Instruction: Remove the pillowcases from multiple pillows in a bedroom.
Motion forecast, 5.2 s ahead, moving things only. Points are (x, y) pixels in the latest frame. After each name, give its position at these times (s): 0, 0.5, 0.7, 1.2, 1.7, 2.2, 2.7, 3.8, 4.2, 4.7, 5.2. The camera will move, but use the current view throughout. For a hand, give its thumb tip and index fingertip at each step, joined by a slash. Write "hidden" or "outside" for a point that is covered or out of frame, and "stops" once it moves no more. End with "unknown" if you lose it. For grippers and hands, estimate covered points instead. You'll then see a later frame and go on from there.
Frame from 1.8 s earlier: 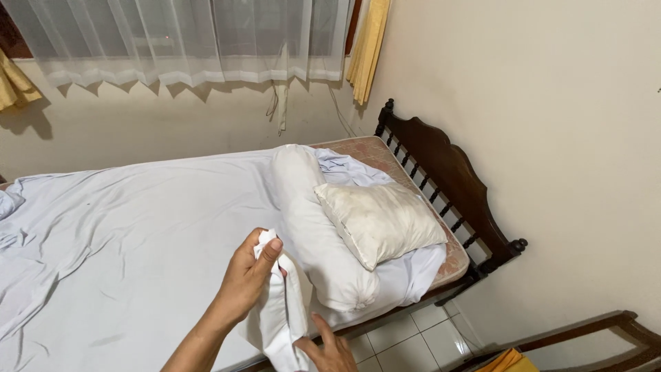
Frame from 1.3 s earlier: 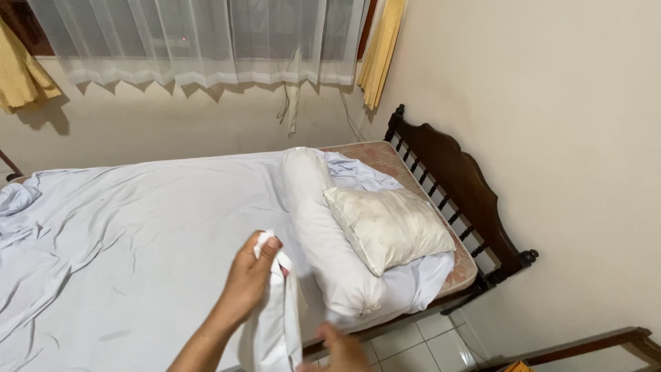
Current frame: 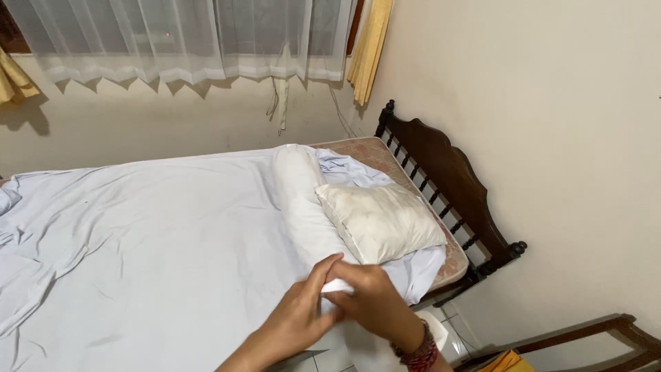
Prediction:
white pillowcase: (337, 288) (318, 331) (292, 315) (266, 290) (308, 308) (310, 297) (301, 274) (281, 261) (309, 235) (317, 216) (324, 223)
left hand: (337, 301)/(330, 256) (321, 291)/(329, 282) (270, 274)/(292, 266) (166, 241)/(179, 234) (160, 255)/(175, 252) (199, 237)/(204, 232) (294, 299)/(295, 275) (276, 230)/(268, 213) (281, 271)/(273, 261) (273, 241)/(275, 234) (233, 237)/(236, 232)
right hand: (327, 294)/(332, 283) (335, 307)/(337, 304) (329, 344)/(331, 316) (391, 282)/(387, 276) (442, 276)/(442, 284) (410, 251)/(415, 253) (301, 287)/(298, 281) (291, 229)/(285, 217) (313, 194)/(306, 187) (340, 164)/(335, 164) (378, 175)/(379, 173)

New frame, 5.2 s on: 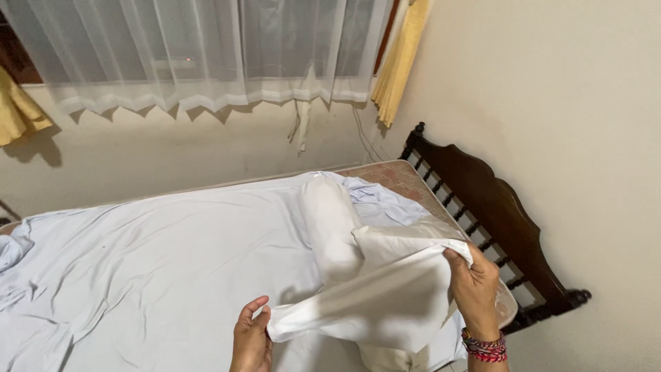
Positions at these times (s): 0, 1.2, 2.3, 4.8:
white pillowcase: (377, 300) (311, 371) (488, 348) hidden
left hand: (267, 309)/(268, 299) (255, 350)/(263, 344) (467, 345)/(469, 339) unknown
right hand: (447, 250)/(445, 245) outside outside unknown

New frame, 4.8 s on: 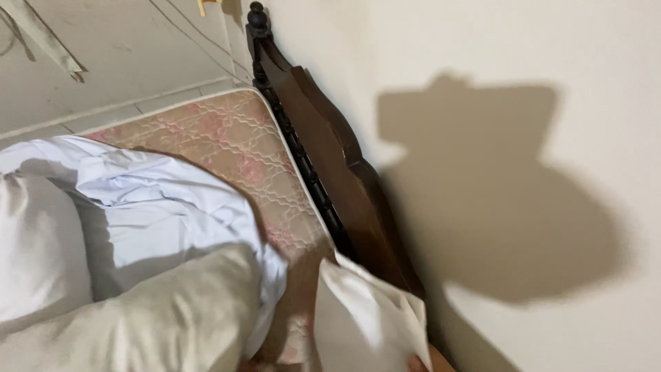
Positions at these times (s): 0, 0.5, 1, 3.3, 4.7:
cream rectangular pillow: (145, 325) (145, 325) outside outside outside

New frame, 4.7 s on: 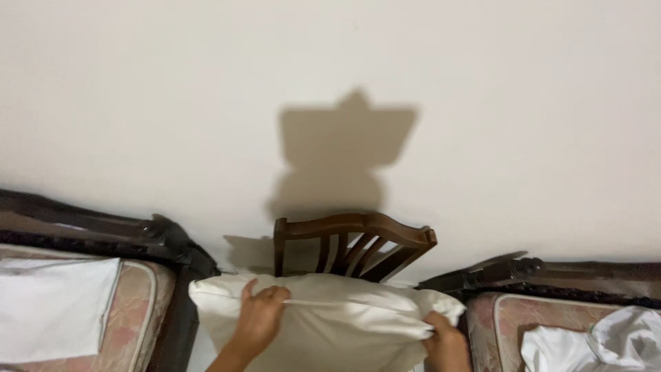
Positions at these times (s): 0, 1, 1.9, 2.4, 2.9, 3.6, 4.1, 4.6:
cream rectangular pillow: (330, 322) (280, 305) hidden hidden hidden hidden hidden hidden
left hand: (279, 300)/(285, 299) outside outside outside outside outside outside outside
right hand: (421, 334)/(424, 318) (295, 351)/(295, 333) outside outside outside outside outside outside

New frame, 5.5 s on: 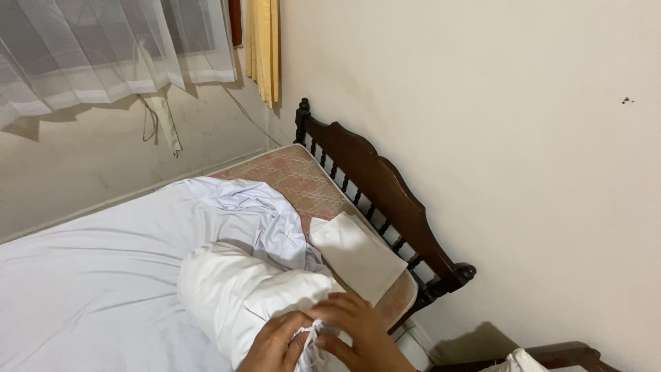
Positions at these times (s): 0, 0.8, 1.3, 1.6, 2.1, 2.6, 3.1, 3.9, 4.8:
bolster in white drawstring cover: (260, 298) (263, 298) (267, 307) (264, 305) (261, 307) (259, 308) (257, 312) (256, 310) (260, 317)
left hand: (306, 334)/(307, 327) (316, 329)/(311, 324) (323, 364)/(319, 337) (311, 341)/(312, 325) (293, 349)/(305, 309) (297, 335)/(298, 331) (273, 342)/(288, 316) (275, 332)/(285, 317) (128, 205)/(133, 196)
right hand: (318, 336)/(316, 308) (333, 312)/(329, 309) (397, 282)/(393, 279) (377, 370)/(375, 357) (367, 304)/(368, 293) (315, 343)/(326, 298) (352, 302)/(349, 288) (315, 330)/(310, 325) (331, 323)/(340, 319)

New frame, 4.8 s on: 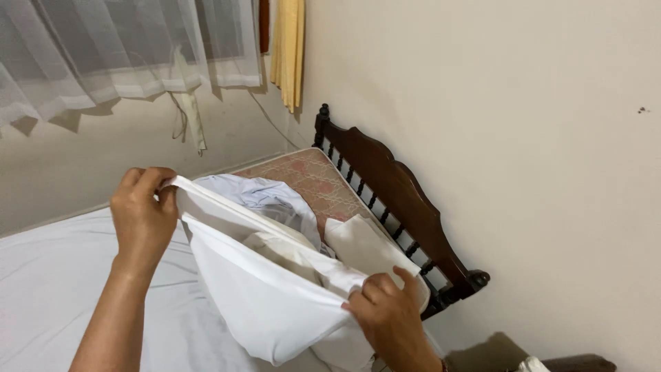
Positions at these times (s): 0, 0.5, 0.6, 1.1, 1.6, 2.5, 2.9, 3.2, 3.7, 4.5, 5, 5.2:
bolster in white drawstring cover: (279, 295) (286, 271) (291, 280) (291, 303) (272, 291) (267, 322) (276, 314) (285, 309) (243, 308) (271, 272) (251, 301) (256, 301)
left hand: (166, 186)/(171, 177) (307, 305)/(310, 262) (276, 277)/(290, 267) (222, 266)/(238, 249) outside/(277, 349) outside outside/(244, 368) (177, 317)/(183, 333) (195, 302)/(192, 299) (252, 313)/(237, 297) (265, 309)/(248, 274) (272, 315)/(252, 278)
right hand: (345, 306)/(353, 302) (321, 280)/(330, 272) (329, 281)/(339, 273) (351, 280)/(355, 270) (334, 268)/(332, 263) (316, 310)/(316, 306) (295, 283)/(287, 278) (305, 341)/(299, 337) (339, 330)/(337, 324) (273, 293)/(286, 245) (269, 294)/(269, 269) (269, 292)/(271, 283)

